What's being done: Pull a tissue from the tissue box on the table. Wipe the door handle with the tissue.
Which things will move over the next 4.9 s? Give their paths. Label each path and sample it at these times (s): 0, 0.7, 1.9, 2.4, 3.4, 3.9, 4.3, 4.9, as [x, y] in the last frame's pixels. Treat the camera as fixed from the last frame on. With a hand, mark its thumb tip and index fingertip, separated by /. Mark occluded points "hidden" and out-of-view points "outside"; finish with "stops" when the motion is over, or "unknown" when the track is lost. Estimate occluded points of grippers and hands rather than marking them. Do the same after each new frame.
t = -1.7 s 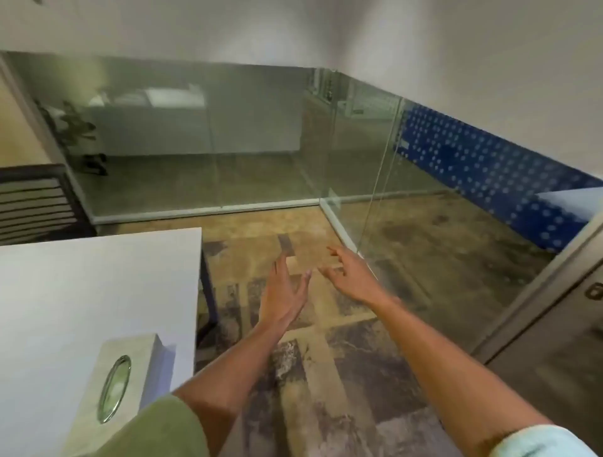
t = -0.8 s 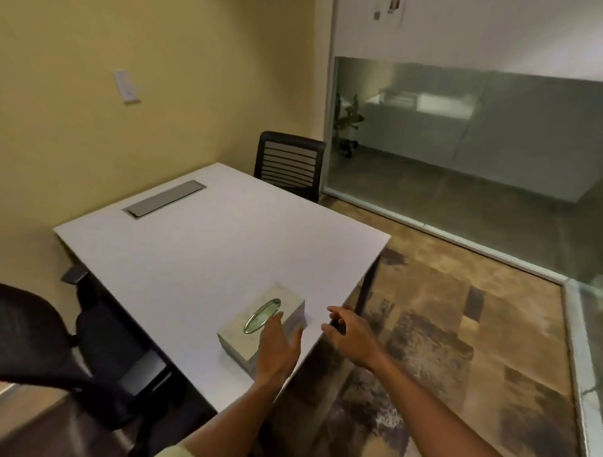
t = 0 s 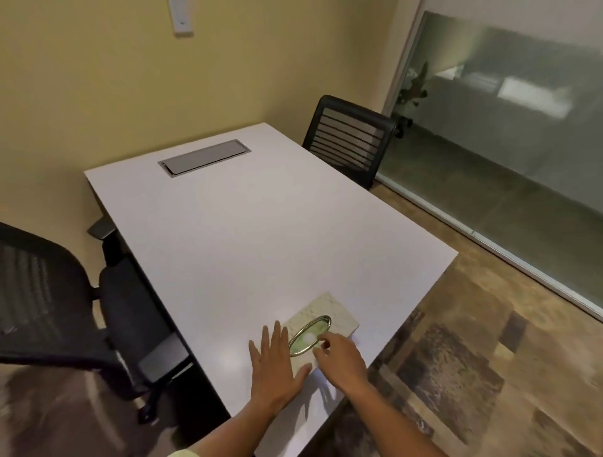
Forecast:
white tissue: [310, 337] hidden [318, 332] [326, 337] [404, 371] [482, 413] outside outside
left hand: [309, 358]/[283, 324] [310, 359]/[285, 335] [310, 362]/[300, 338] [309, 364]/[298, 338] [385, 340]/[395, 335] [479, 394]/[478, 401] outside outside
right hand: [317, 345]/[317, 335] [314, 333]/[314, 346] [329, 334]/[334, 342] [346, 336]/[347, 351] [428, 331]/[417, 339] [517, 391]/[518, 395] outside outside

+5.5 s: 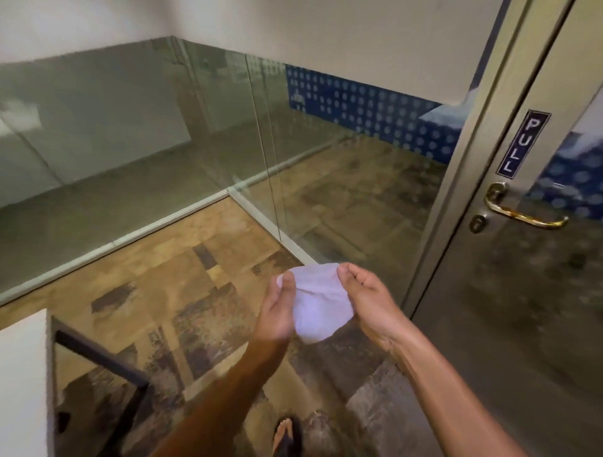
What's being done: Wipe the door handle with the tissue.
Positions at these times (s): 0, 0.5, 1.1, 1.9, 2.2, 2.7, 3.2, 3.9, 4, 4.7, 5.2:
white tissue: [318, 301] [355, 253] [412, 233] [493, 242] [502, 241] [469, 250] [489, 248] [454, 239] [451, 246] [523, 205] [509, 199]
left hand: [293, 274]/[301, 274] [342, 243]/[335, 247] [395, 217]/[396, 224] [479, 204]/[476, 211] [484, 212]/[478, 219] [477, 208]/[467, 205] [474, 234]/[484, 232] [473, 234]/[468, 237] [473, 228]/[468, 231] [502, 153]/[508, 151] [503, 153]/[527, 131]
right hand: [337, 263]/[323, 280] [370, 241]/[366, 241] [437, 227]/[422, 228] [539, 223]/[513, 223] [546, 229]/[525, 231] [514, 240]/[517, 250] [514, 241]/[517, 247] [455, 241]/[457, 237] [455, 235]/[456, 240] [533, 200]/[530, 185] [520, 199]/[519, 193]

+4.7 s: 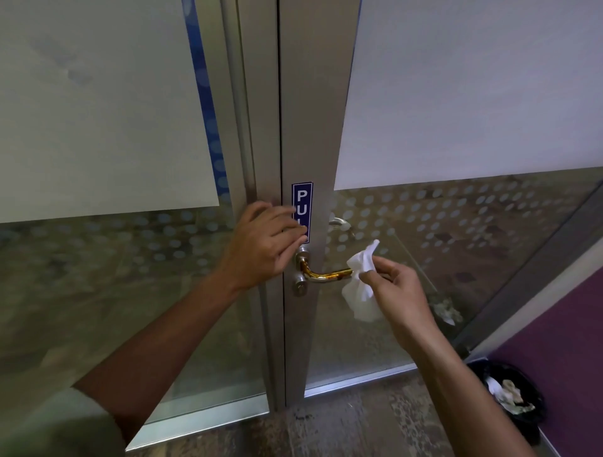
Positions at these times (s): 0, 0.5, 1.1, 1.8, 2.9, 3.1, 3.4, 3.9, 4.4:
white tissue: [362, 282] [328, 268] [302, 279] [292, 280] [305, 278] [302, 280] [304, 272] [332, 271] [359, 271]
left hand: [300, 237]/[299, 229] [291, 229]/[301, 203] [291, 227]/[294, 211] [293, 228]/[304, 197] [298, 228]/[309, 194] stops
right hand: [362, 270]/[352, 260] [340, 266]/[327, 256] [305, 263]/[302, 267] [306, 265]/[307, 266] [323, 291]/[318, 261] [305, 295]/[320, 281] [312, 278]/[317, 277] [347, 287]/[335, 269] [374, 266]/[354, 259]

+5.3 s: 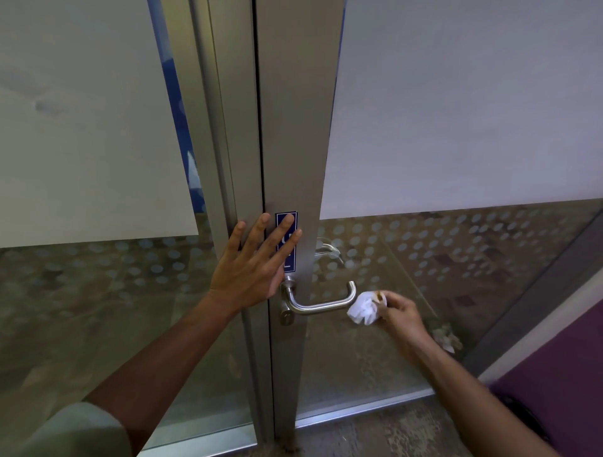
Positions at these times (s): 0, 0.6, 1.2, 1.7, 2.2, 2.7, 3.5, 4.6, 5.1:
white tissue: [366, 307] [300, 322] [288, 305] [319, 307] [342, 294] [352, 283] [317, 325] [342, 294] [361, 284]
right hand: [374, 307]/[365, 300] [307, 329]/[303, 315] [289, 317]/[288, 302] [321, 325]/[321, 301] [352, 307]/[342, 289] [355, 296]/[351, 277] [318, 335]/[318, 319] [346, 305]/[338, 288] [357, 290]/[358, 272]

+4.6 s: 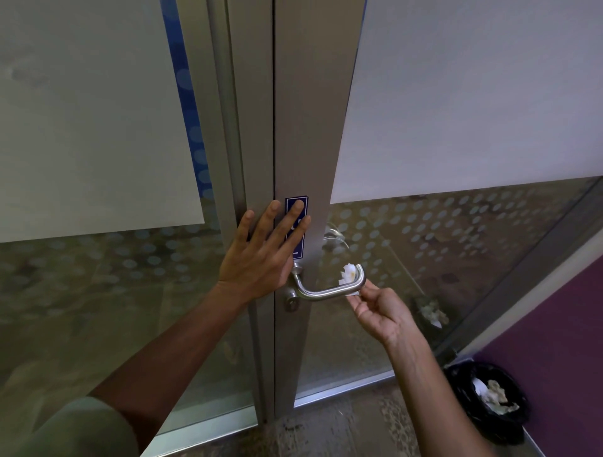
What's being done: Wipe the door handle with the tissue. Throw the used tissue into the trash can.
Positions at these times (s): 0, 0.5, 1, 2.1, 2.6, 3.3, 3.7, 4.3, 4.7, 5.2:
white tissue: [351, 279] [369, 268] [404, 293] [505, 386] outside outside [593, 388] [572, 375] [556, 381] [541, 379]
left hand: [286, 243]/[301, 210] [288, 245]/[303, 210] [289, 244]/[303, 209] [428, 298]/[445, 261] [523, 365]/[530, 332] [551, 383]/[551, 353] [540, 356]/[540, 342] [532, 348]/[531, 338] [531, 358]/[524, 348] [518, 365]/[510, 353]
right hand: [354, 290]/[346, 272] [364, 274]/[365, 256] [405, 308]/[403, 285] [504, 387]/[513, 370] outside/[597, 426] outside [595, 394]/[594, 385] [569, 372]/[570, 372] [553, 377]/[554, 380] [537, 376]/[538, 379]

